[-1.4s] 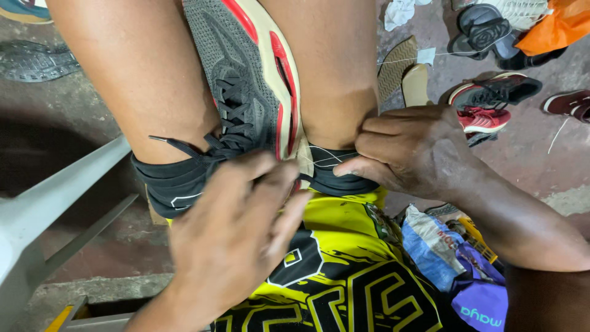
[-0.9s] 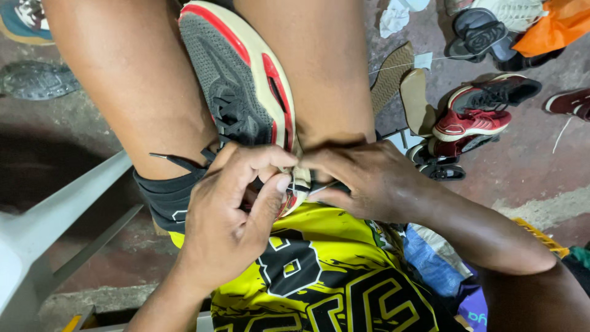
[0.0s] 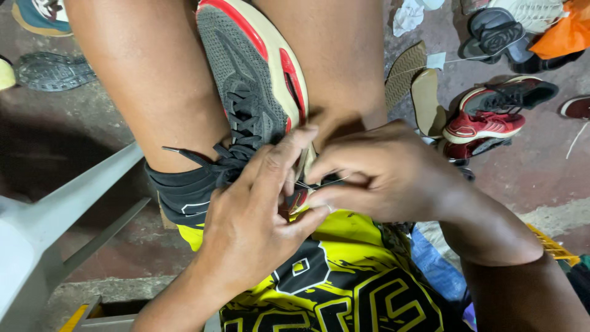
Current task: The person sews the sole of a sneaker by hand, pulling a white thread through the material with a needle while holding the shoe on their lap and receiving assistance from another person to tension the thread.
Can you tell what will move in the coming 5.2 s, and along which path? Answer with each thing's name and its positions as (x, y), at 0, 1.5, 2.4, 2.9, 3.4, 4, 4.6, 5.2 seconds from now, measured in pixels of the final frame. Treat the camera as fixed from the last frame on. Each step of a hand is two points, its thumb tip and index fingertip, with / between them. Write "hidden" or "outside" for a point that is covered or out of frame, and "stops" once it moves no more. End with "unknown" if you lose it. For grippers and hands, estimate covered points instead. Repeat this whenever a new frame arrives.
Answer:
gray sneaker with red and cream sole: (258, 100) (260, 113) (248, 115) (264, 109) (259, 107) (262, 115) (271, 118) (298, 134)
sewing awl with wooden handle: (337, 181) (371, 168) (310, 173) (348, 177) (355, 162) (370, 139) (385, 116) (375, 193)
white sewing thread: (306, 184) (324, 175) (187, 214) (244, 200) (240, 192) (347, 150) (349, 151) (422, 174)
left hand: (325, 208)/(305, 125) (202, 222)/(218, 214) (170, 217)/(157, 217) (257, 192)/(239, 209) (249, 200)/(245, 192) (261, 202)/(247, 219) (265, 200)/(280, 175) (281, 188)/(293, 184)
right hand: (317, 192)/(320, 178) (374, 166)/(352, 126) (277, 203)/(281, 138) (315, 204)/(319, 131) (326, 171)/(337, 179) (250, 180)/(274, 185) (389, 117)/(379, 126) (354, 186)/(360, 192)

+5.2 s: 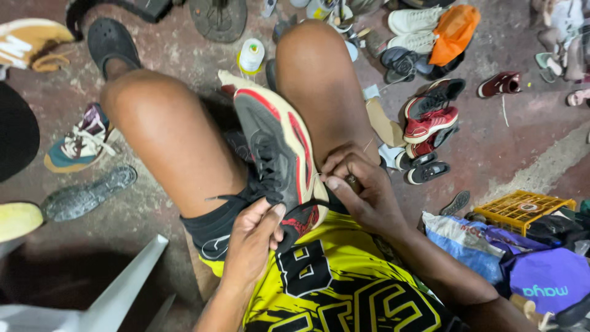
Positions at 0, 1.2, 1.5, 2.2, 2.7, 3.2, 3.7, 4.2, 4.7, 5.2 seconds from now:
gray sneaker with red and cream sole: (279, 159) (301, 136) (293, 121) (254, 135) (246, 124) (242, 124) (240, 123) (233, 125) (227, 129) (228, 131)
sewing awl with wooden handle: (348, 181) hidden hidden hidden (301, 167) (299, 164) (290, 161) (287, 162) (284, 167) (282, 172)
white sewing thread: (367, 148) (402, 147) (402, 147) (327, 141) (320, 142) stops
left hand: (280, 210)/(290, 205) (292, 183)/(306, 172) (297, 188)/(302, 177) (277, 190)/(273, 173) (274, 181)/(271, 170) (278, 178)/(272, 171) (279, 179)/(272, 172) (277, 182)/(270, 176) (272, 183)/(265, 171) (273, 184)/(264, 174)
right hand: (331, 180)/(337, 184) (336, 155)/(318, 135) (331, 154)/(324, 122) (394, 110)/(377, 113) (308, 169)/(291, 156) (314, 168)/(288, 152) (324, 176)/(291, 151) (326, 177)/(284, 158) (306, 184)/(294, 171) (304, 181)/(293, 172)

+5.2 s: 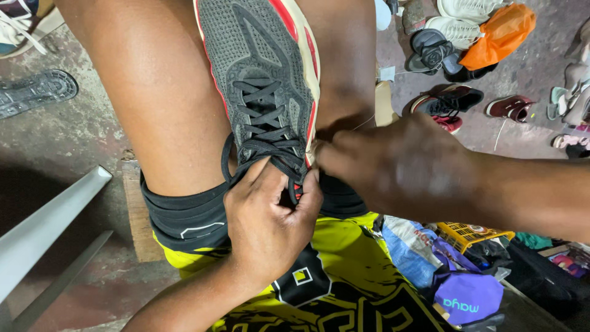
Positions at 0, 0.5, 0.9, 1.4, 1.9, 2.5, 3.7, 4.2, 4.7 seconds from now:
gray sneaker with red and cream sole: (264, 88) (267, 96) (271, 103) (270, 97) (267, 100) (271, 96) (270, 102) (271, 101) (275, 102)
sewing awl with wooden handle: (323, 159) (318, 165) (333, 159) (342, 147) (339, 146) (331, 150) (317, 149) (324, 148) (351, 140)
white sewing thread: (363, 123) (304, 165) (251, 202) (192, 212) (263, 208) (258, 166) (303, 159) (311, 156) (264, 168)
left hand: (312, 174)/(306, 161) (302, 184)/(294, 178) (192, 242)/(208, 238) (273, 211)/(266, 191) (216, 238)/(232, 235) (267, 177)/(264, 188) (255, 181)/(252, 190) (259, 176)/(253, 186) (263, 180)/(250, 188)
right hand: (347, 176)/(332, 159) (339, 174)/(327, 160) (353, 164)/(336, 151) (352, 148)/(334, 137) (346, 147)/(334, 139) (341, 156)/(326, 148) (341, 153)/(327, 143) (342, 154)/(330, 145) (329, 148)/(326, 145)

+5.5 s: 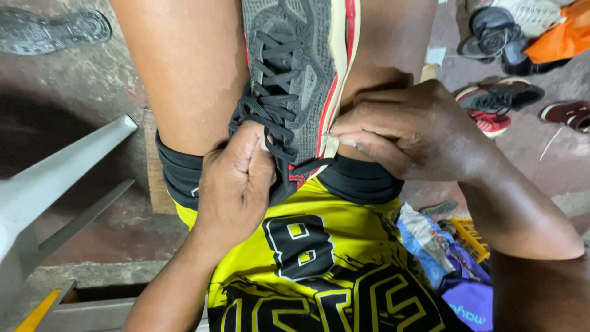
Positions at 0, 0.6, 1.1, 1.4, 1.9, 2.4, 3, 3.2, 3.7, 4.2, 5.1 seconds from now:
gray sneaker with red and cream sole: (295, 78) (288, 80) (282, 72) (280, 74) (287, 78) (291, 56) (291, 68) (288, 70) (292, 63) (295, 58) (306, 66)
sewing awl with wooden handle: (336, 136) (328, 136) (329, 139) (329, 141) (337, 143) (342, 152) (345, 154) (351, 157) (346, 149) (398, 164) (389, 155)
white sewing thread: (268, 140) (320, 141) (322, 138) (323, 137) (252, 177) (252, 177) (252, 177) (340, 148) (399, 130) (357, 147) (356, 152)
left hand: (267, 145)/(271, 149) (268, 153)/(267, 154) (261, 160)/(253, 169) (264, 163)/(256, 172) (222, 162)/(215, 147) (327, 158)/(329, 140) (326, 156)/(328, 138) (327, 158)/(328, 137) (325, 152)/(329, 129) (313, 144)/(321, 121) (335, 151)/(337, 139)
right hand: (343, 141)/(339, 128) (335, 145)/(337, 133) (340, 158)/(336, 138) (331, 154)/(359, 142) (369, 148)/(354, 128) (362, 151)/(333, 164) (366, 165)/(356, 150) (364, 154)/(348, 175) (382, 171)/(357, 139) (415, 167)/(391, 176) (398, 169)/(380, 160)

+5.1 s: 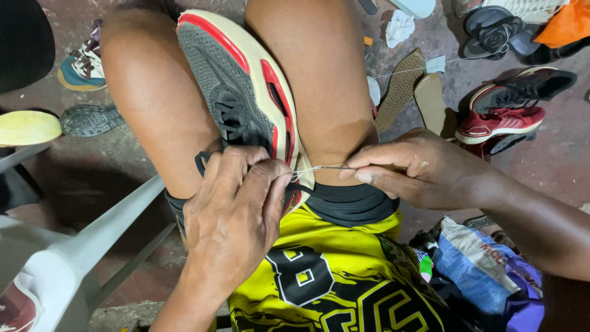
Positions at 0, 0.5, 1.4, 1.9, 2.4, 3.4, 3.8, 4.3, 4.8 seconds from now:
gray sneaker with red and cream sole: (246, 111) (249, 112) (233, 100) (231, 115) (237, 112) (262, 114) (256, 117) (257, 112) (250, 112)
sewing awl with wooden handle: (350, 167) (344, 168) (274, 172) hidden hidden (307, 172) (304, 173) (322, 168) (328, 156)
white sewing thread: (304, 172) (277, 181) (250, 173) (319, 161) (278, 186) (222, 197) (227, 188) (246, 184) (238, 184)
left hand: (285, 174)/(281, 164) (247, 186)/(246, 177) (296, 209)/(246, 129) (296, 218)/(244, 123) (301, 200)/(237, 110) (180, 208)/(173, 242) (207, 211)/(204, 201) (246, 186)/(234, 206) (242, 195)/(236, 188)
right hand: (359, 179)/(345, 173) (325, 189)/(314, 174) (272, 180)/(270, 167) outside (364, 166)/(351, 136) (277, 190)/(286, 139) (280, 194)/(285, 130) (299, 194)/(302, 138) (301, 164)/(315, 175)

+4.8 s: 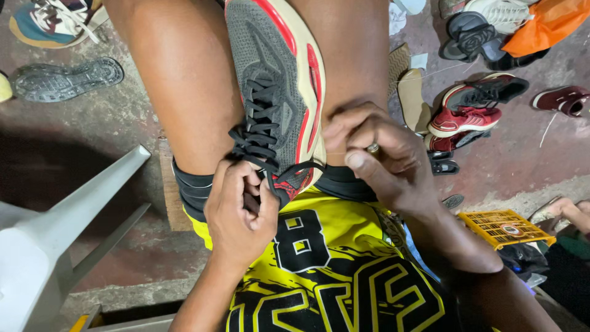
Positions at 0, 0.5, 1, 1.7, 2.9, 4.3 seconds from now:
gray sneaker with red and cream sole: (277, 100) (282, 105) (278, 110) (272, 100) (273, 112) (272, 102)
sewing awl with wooden handle: (372, 148) (292, 170) (369, 130) (356, 163) (394, 106) (319, 155)
white sewing thread: (260, 172) (358, 134) (339, 139) (368, 112) (350, 126) (370, 137)
left hand: (262, 183)/(257, 176) (272, 185)/(259, 201) (267, 190)/(264, 186) (270, 182)/(267, 191) (266, 181)/(264, 186) (274, 172)/(281, 175)
right hand: (345, 153)/(355, 165) (271, 161)/(290, 162) (374, 121)/(355, 133) (339, 160)/(332, 140) (397, 107)/(368, 110) (346, 176)/(317, 142)

